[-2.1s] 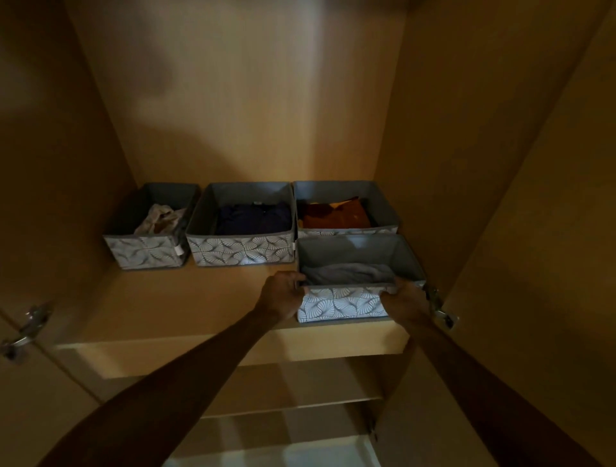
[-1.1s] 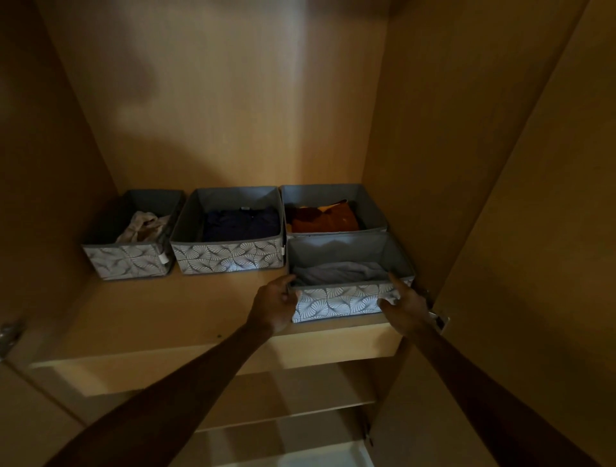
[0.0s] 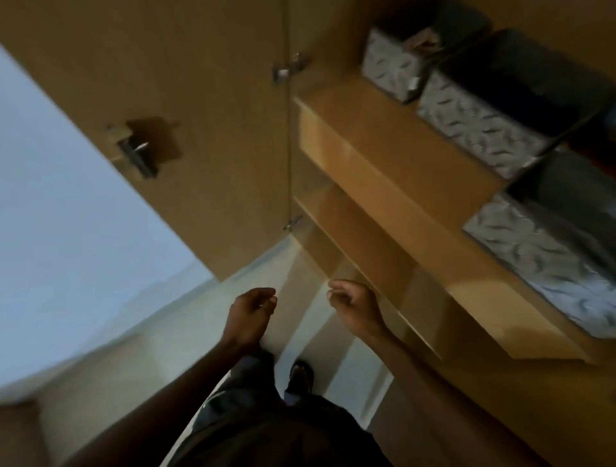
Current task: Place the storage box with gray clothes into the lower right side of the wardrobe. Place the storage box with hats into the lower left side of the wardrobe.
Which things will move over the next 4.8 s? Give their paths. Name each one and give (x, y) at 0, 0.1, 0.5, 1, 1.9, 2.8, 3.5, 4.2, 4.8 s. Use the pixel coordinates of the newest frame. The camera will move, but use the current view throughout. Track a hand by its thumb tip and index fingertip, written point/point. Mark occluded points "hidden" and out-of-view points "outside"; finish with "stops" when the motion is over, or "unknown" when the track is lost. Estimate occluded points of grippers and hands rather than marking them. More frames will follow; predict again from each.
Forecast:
small patterned storage box with hats: hidden outside outside outside outside outside outside outside (200, 321)
left hand: (274, 301)/(277, 294) (246, 323)/(248, 316) outside/(119, 459) outside outside outside outside outside (142, 319)/(168, 313)
right hand: (331, 295)/(328, 286) (303, 308)/(300, 299) (190, 387)/(185, 377) outside outside outside outside outside/(20, 455) (245, 327)/(248, 296)

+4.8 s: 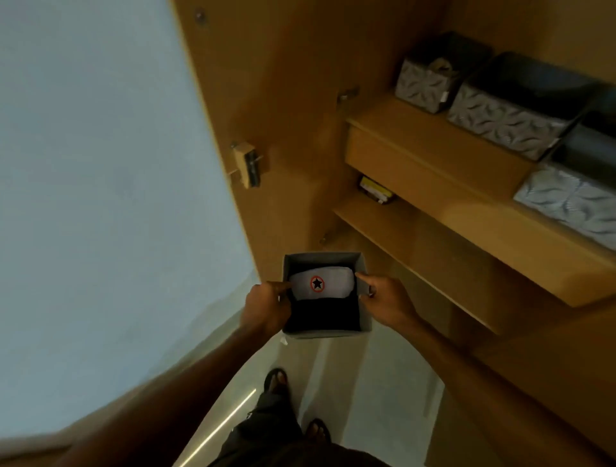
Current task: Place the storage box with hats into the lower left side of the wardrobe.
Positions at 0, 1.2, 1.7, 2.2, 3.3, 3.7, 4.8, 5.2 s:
small patterned storage box with hats: (324, 294) (381, 145) (386, 128) (413, 112) (401, 96) (396, 94) stops
left hand: (281, 295)/(297, 290) (361, 113)/(366, 113) (360, 100)/(363, 96) (390, 88)/(392, 86) (374, 118)/(380, 80) (370, 114)/(376, 79) (359, 188)/(362, 185) (354, 241)/(356, 237)
right hand: (363, 294)/(357, 270) (414, 129)/(413, 136) (420, 119)/(414, 119) (450, 105)/(444, 111) (405, 107)/(419, 94) (397, 104)/(412, 92) (399, 197)/(398, 191) (390, 247)/(388, 243)

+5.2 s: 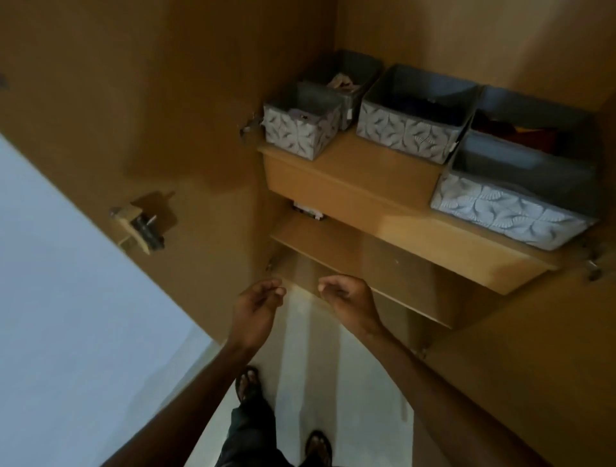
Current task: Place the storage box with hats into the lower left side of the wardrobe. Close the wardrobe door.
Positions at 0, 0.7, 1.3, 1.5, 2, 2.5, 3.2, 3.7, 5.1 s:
wooden wardrobe door with keyhole: (539, 361) (539, 361) (539, 361) outside outside (589, 173) (588, 135) (595, 108) (606, 61)
left hand: (281, 292)/(283, 286) outside outside outside outside outside/(576, 420) (412, 175)/(432, 176) (409, 111)/(441, 115) (45, 183)/(23, 164)
right hand: (321, 289)/(318, 285) outside outside outside outside (613, 436)/(597, 411) (435, 204)/(432, 218) (429, 145)/(425, 158) (164, 169)/(164, 163)

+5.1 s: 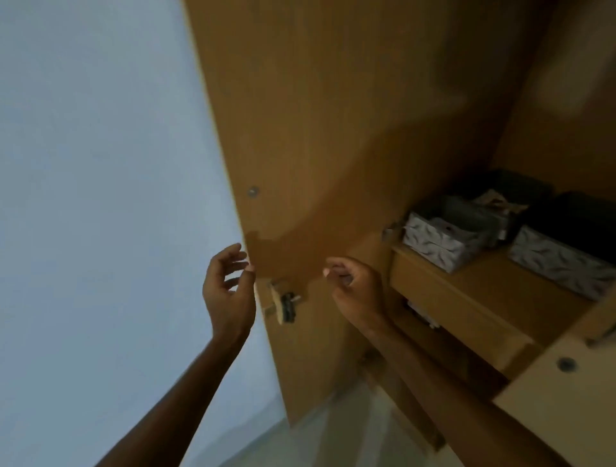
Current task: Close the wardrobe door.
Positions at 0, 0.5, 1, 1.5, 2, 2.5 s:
wooden wardrobe door with inner latch: (303, 183) (345, 177) (449, 200) (492, 191) (497, 173) (503, 187)
left hand: (251, 266)/(243, 249) (248, 250)/(264, 250) (402, 302)/(406, 298) (530, 299)/(526, 299) (582, 275)/(578, 277) (538, 279)/(544, 278)
right hand: (327, 270)/(326, 262) (300, 264)/(304, 253) (423, 310)/(486, 293) (574, 297)/outside outside outside

